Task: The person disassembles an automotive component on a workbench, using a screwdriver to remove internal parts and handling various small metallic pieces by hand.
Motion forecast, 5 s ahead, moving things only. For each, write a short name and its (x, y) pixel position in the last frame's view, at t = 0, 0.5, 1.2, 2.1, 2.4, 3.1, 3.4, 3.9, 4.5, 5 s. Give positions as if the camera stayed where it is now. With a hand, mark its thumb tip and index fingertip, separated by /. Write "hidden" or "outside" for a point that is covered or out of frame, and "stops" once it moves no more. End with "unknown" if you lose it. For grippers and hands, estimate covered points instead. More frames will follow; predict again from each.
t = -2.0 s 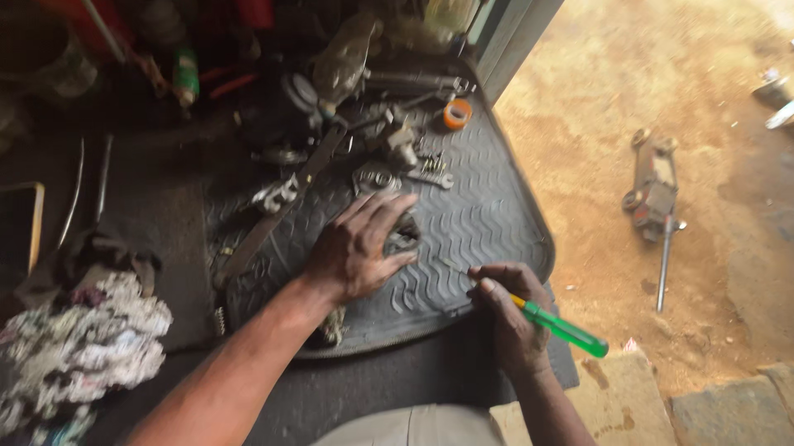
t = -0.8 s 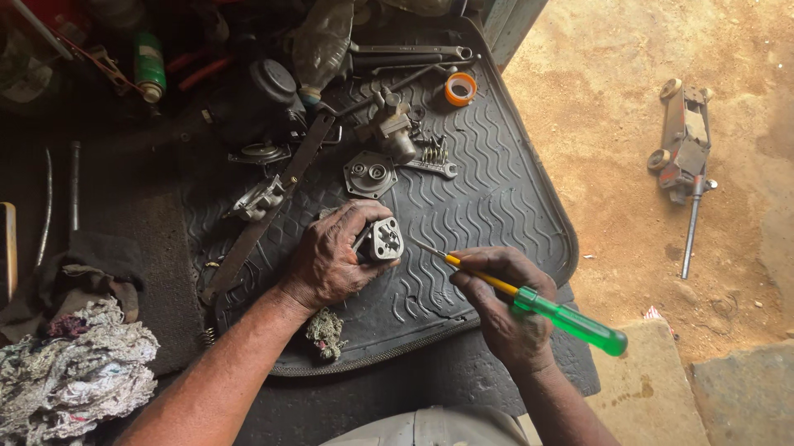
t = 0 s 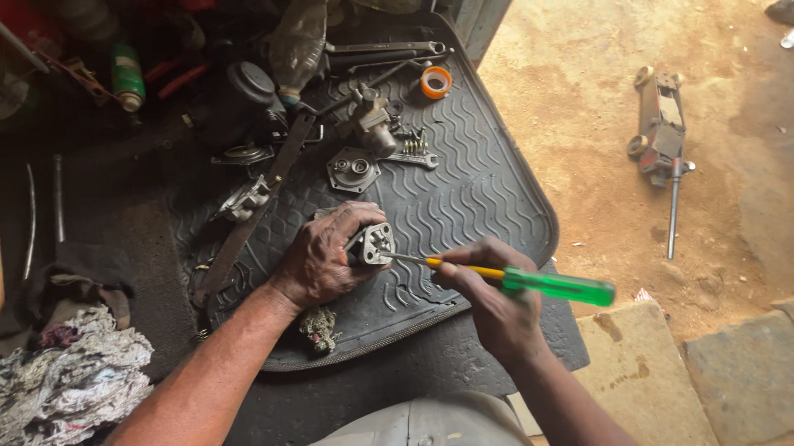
green-handled screwdriver with yellow shaft: (502, 276) (475, 308) (481, 302) (484, 310) (475, 305) (419, 251) (358, 239) (388, 321) stops
metal pump housing with oval flange: (371, 245) (374, 244) (375, 240) (374, 238) (375, 240) (328, 208) (295, 206) (255, 220) (358, 225) (365, 219)
small dark piece of sandpaper: hidden hidden hidden hidden hidden hidden hidden (317, 220) (417, 222) (380, 218)
left hand: (390, 264)/(382, 219) (393, 263)/(383, 220) (395, 259)/(382, 217) (395, 260)/(382, 215) (396, 263)/(382, 216) (353, 224)/(342, 191) (308, 205)/(309, 176) (287, 234)/(264, 181) (377, 236)/(360, 192) (382, 230)/(364, 195)
right hand: (443, 267)/(440, 264) (421, 284)/(424, 272) (425, 277)/(429, 266) (426, 287)/(432, 274) (418, 287)/(423, 271) (429, 264)/(448, 248) (354, 255)/(353, 227) (317, 261)/(313, 210) (421, 225)/(425, 217) (387, 230)/(384, 207)

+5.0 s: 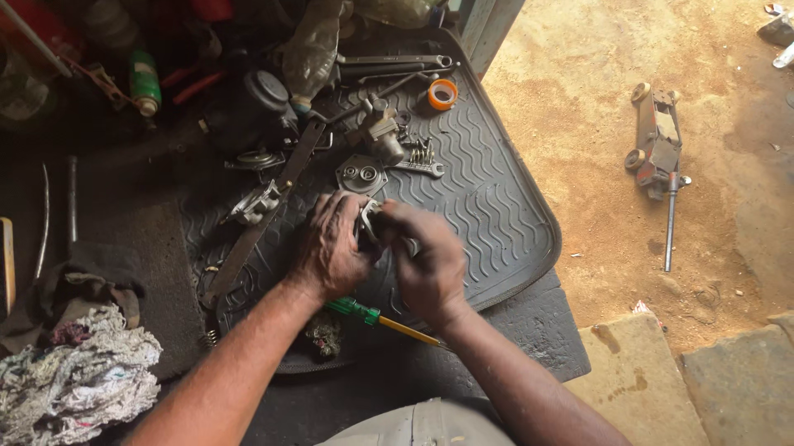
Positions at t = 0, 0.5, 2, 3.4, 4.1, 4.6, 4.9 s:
left hand: (383, 235)/(367, 200) (371, 232)/(362, 207) (382, 246)/(370, 213) (384, 243)/(368, 207) (374, 236)/(374, 199) (365, 233)/(367, 197) (367, 241)/(364, 201)
right hand: (390, 235)/(387, 212) (336, 346)/(369, 228) (359, 223)/(351, 194) (386, 303)/(398, 214) (397, 290)/(384, 207) (413, 306)/(384, 213) (398, 321)/(381, 217)

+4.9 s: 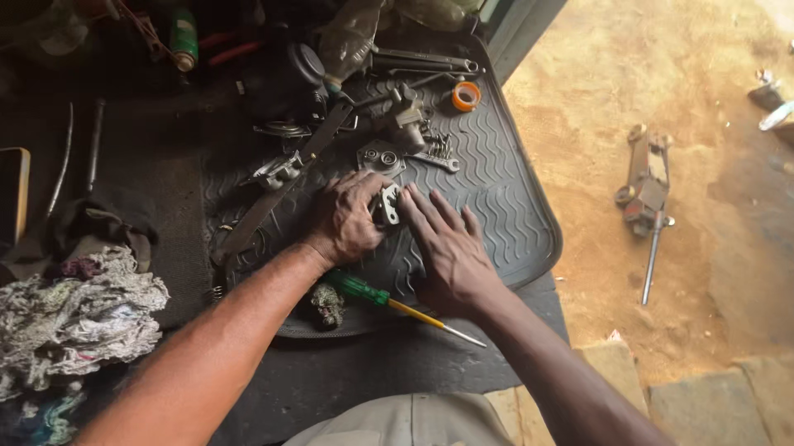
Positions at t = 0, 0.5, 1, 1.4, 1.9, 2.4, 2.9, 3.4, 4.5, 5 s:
metal pump housing with oval flange: (386, 207) (379, 203) (384, 201) (375, 196) (373, 193) (378, 192) (372, 193) stops
left hand: (384, 213)/(386, 176) (399, 214)/(392, 177) (379, 211)/(378, 178) (385, 196)/(381, 173) (380, 193)/(380, 166) (387, 200)/(381, 170) (380, 193)/(382, 167) (378, 201)/(377, 166) (372, 190)/(374, 174) (372, 196)/(371, 174)
right hand: (403, 289)/(402, 191) (411, 266)/(399, 183) (411, 293)/(403, 187) (390, 270)/(391, 177) (377, 284)/(380, 178) (386, 186)/(390, 144) (385, 174)/(374, 164) (361, 278)/(386, 180) (376, 296)/(382, 193) (400, 216)/(387, 211)

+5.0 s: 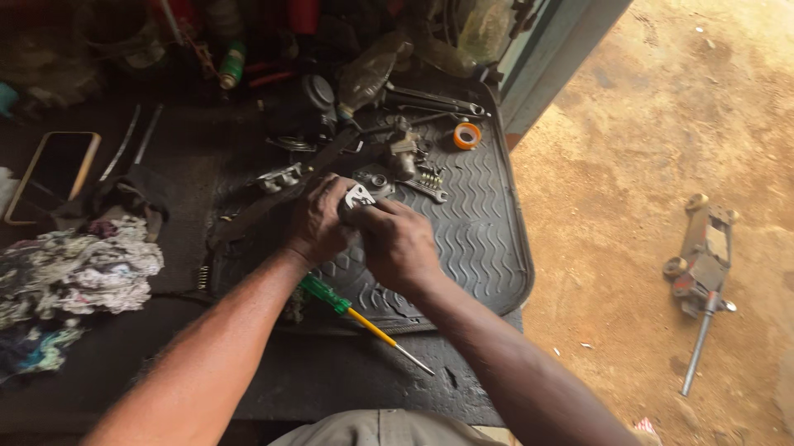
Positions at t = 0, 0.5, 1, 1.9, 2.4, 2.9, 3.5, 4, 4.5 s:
small dark piece of sandpaper: (361, 217) (429, 254) (410, 221) hidden hidden hidden hidden hidden hidden
left hand: (355, 209)/(356, 190) (375, 218)/(356, 186) (376, 217)/(353, 187) (360, 209)/(351, 188) (365, 208)/(351, 186) (366, 211)/(351, 185) (368, 214)/(355, 186) (359, 200)/(354, 181) (355, 204)/(351, 184)
right hand: (362, 225)/(350, 219) (424, 257)/(414, 246) (400, 223)/(398, 213) (377, 203)/(385, 203) (380, 201)/(387, 201) (376, 196)/(385, 198) (357, 196)/(370, 189) (353, 199)/(363, 195) (357, 176)/(367, 171)

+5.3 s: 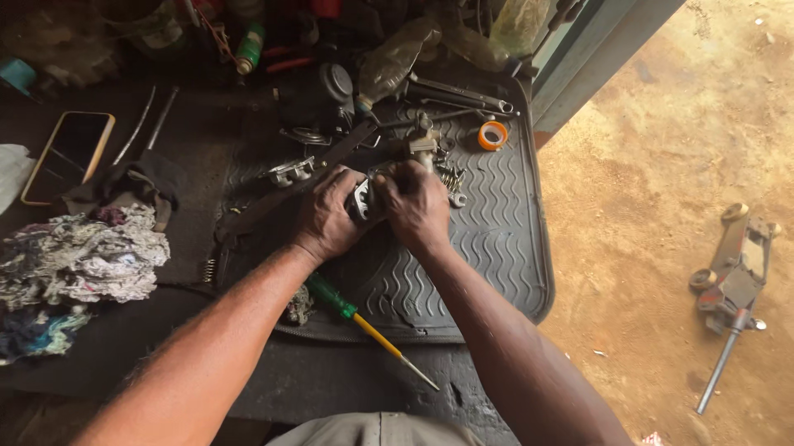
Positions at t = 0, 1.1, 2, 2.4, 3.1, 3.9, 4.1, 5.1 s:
small dark piece of sandpaper: hidden hidden hidden hidden (406, 246) (416, 250) (405, 234) (373, 207)
right hand: (379, 177)/(393, 176) (367, 188)/(374, 182) (366, 182)/(376, 179) (372, 199)/(379, 194) (407, 239)/(409, 240) (399, 246)/(404, 237) (396, 235)/(398, 226) (373, 235)/(359, 201)

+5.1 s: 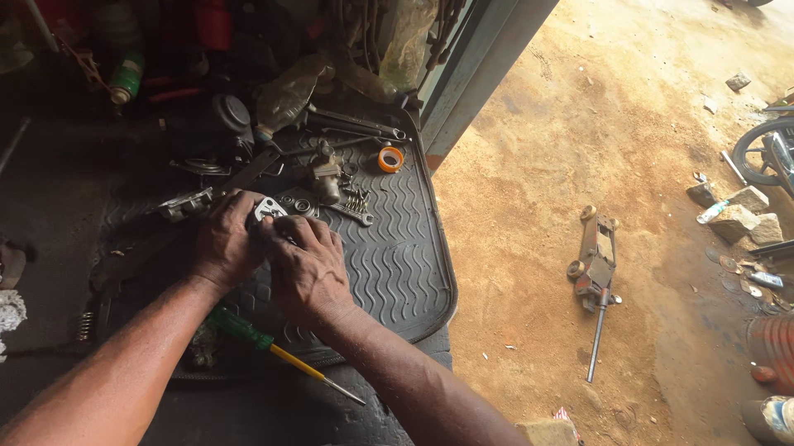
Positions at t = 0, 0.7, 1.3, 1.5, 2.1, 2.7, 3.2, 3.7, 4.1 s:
left hand: (278, 219)/(264, 205) (273, 230)/(268, 214) (270, 224)/(266, 207) (270, 224)/(266, 210) (262, 225)/(261, 203) (270, 225)/(264, 208) (271, 220)/(262, 207) (269, 223)/(261, 202) (263, 224)/(260, 200)
right hand: (278, 260)/(260, 227) (248, 318)/(257, 234) (231, 318)/(256, 216) (220, 327)/(262, 216) (237, 319)/(273, 212) (237, 307)/(274, 207) (237, 318)/(266, 212) (231, 306)/(265, 202) (229, 313)/(262, 203)

